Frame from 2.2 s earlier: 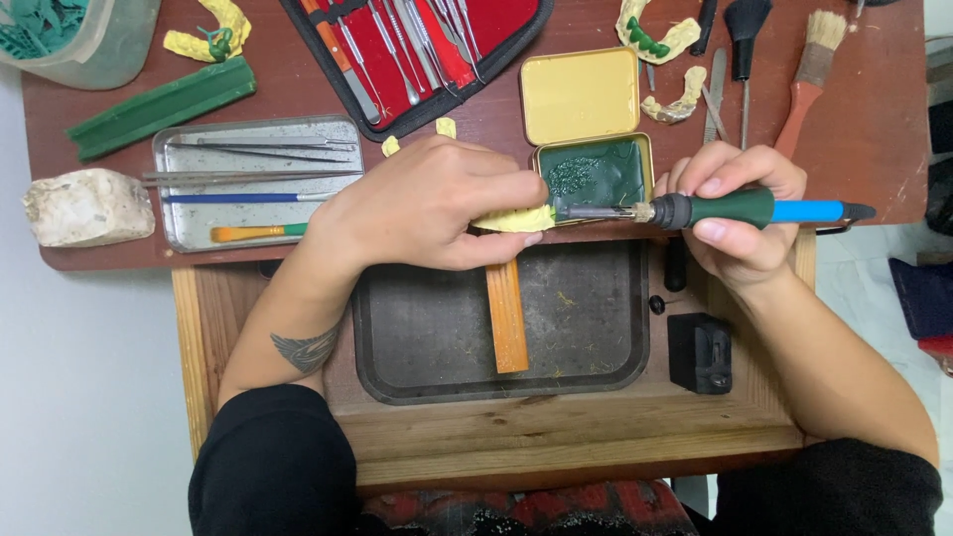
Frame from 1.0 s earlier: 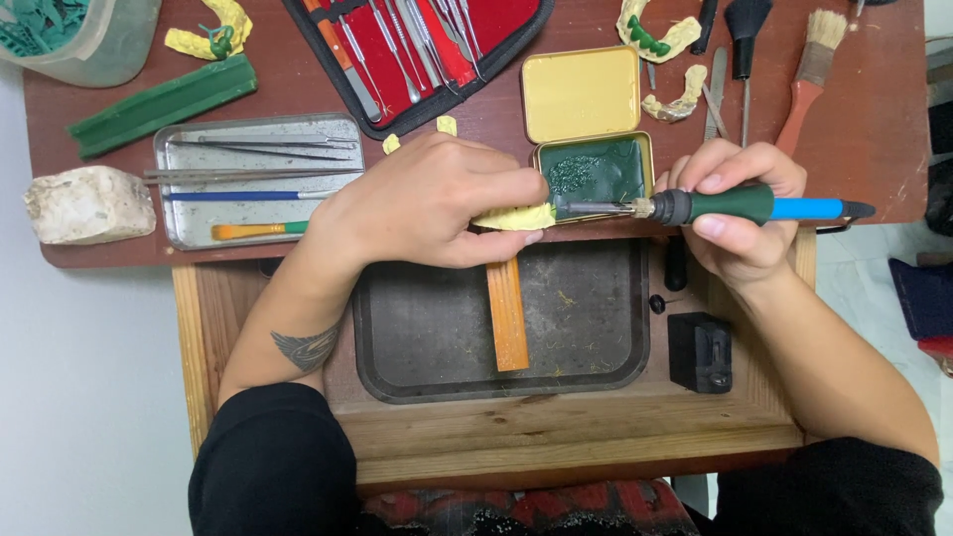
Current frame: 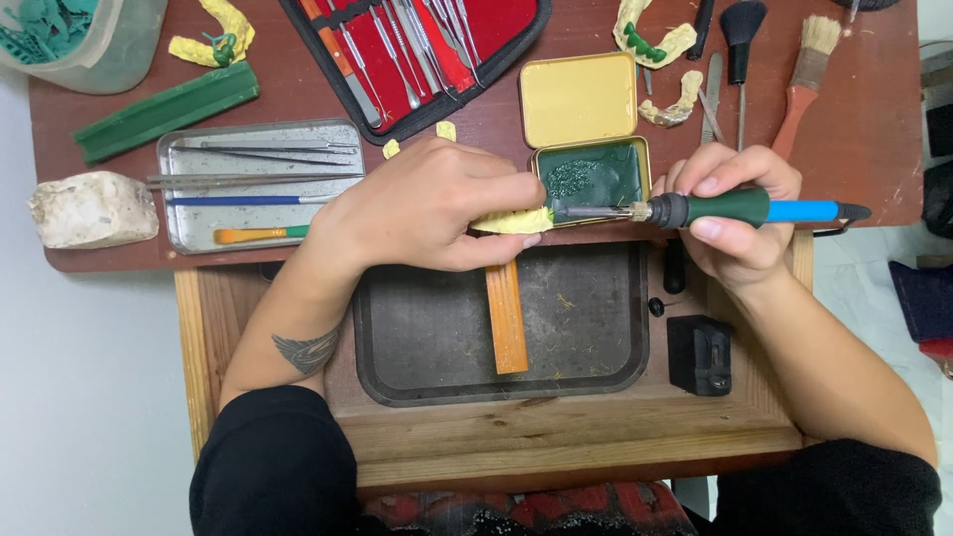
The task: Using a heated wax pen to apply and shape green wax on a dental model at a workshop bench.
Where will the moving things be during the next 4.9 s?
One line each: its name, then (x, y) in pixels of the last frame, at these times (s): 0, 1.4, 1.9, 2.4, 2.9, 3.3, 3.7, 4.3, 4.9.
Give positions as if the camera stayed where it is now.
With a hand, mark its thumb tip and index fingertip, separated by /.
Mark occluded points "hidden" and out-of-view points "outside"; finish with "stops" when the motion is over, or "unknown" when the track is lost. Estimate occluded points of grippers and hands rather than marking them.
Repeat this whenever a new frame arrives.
blue and green heated wax pen: (715, 210) (731, 187) stops
yellow dental model with green wax: (515, 220) (520, 196) (521, 204) (534, 214) stops
left hand: (534, 229)/(503, 214) (521, 239)/(527, 177) (523, 229)/(525, 173) (531, 267)/(542, 195) (523, 267)/(535, 194) (528, 269)/(531, 196) stops
right hand: (698, 226)/(708, 194) (706, 189)/(723, 170) (696, 178)/(710, 167) (698, 172)/(711, 166) (697, 169)/(710, 168) (700, 170)/(716, 169) (697, 167)/(712, 169) (698, 168)/(713, 167) (711, 165)/(722, 167)

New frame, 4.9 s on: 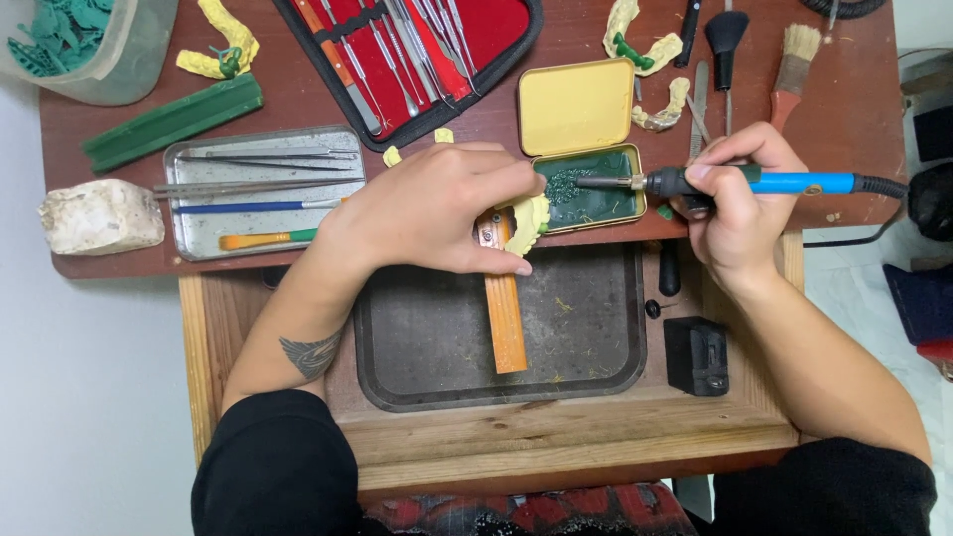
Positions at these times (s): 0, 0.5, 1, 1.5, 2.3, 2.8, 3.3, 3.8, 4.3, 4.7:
blue and green heated wax pen: (718, 182) (729, 184) (706, 206) stops
right hand: (701, 166)/(712, 168) (717, 177)/(722, 165) (693, 215)/(698, 187) (686, 220)/(693, 192) stops

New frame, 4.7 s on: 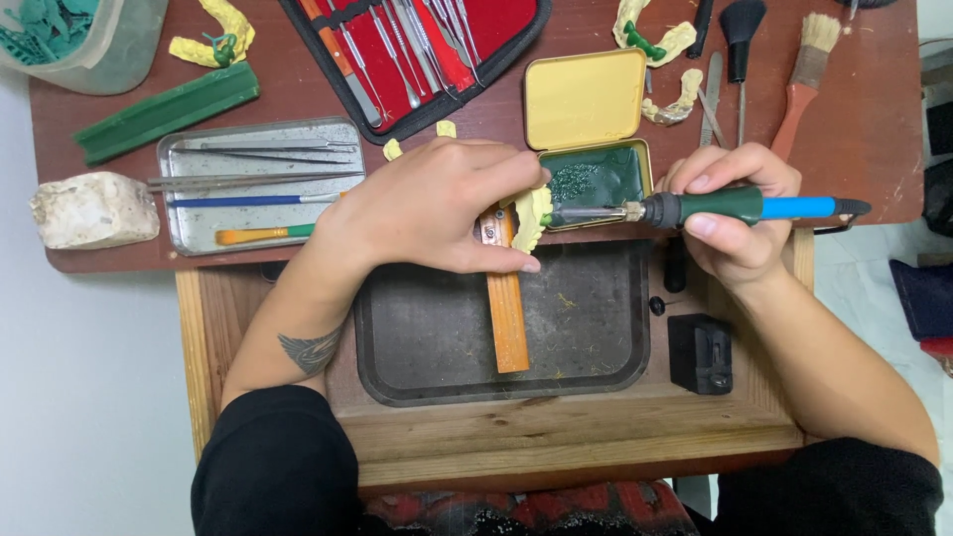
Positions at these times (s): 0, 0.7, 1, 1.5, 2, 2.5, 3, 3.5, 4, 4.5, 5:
blue and green heated wax pen: (710, 210) (732, 190) (725, 184) (724, 183) (723, 182) (724, 182) (736, 191) (712, 207) stops
right hand: (694, 219)/(702, 190) (709, 185)/(729, 172) (702, 174)/(717, 166) (700, 167)/(712, 165) (699, 166)/(712, 165) (700, 167)/(715, 166) (726, 185)/(730, 172) (700, 214)/(704, 188) (693, 216)/(700, 190) stops

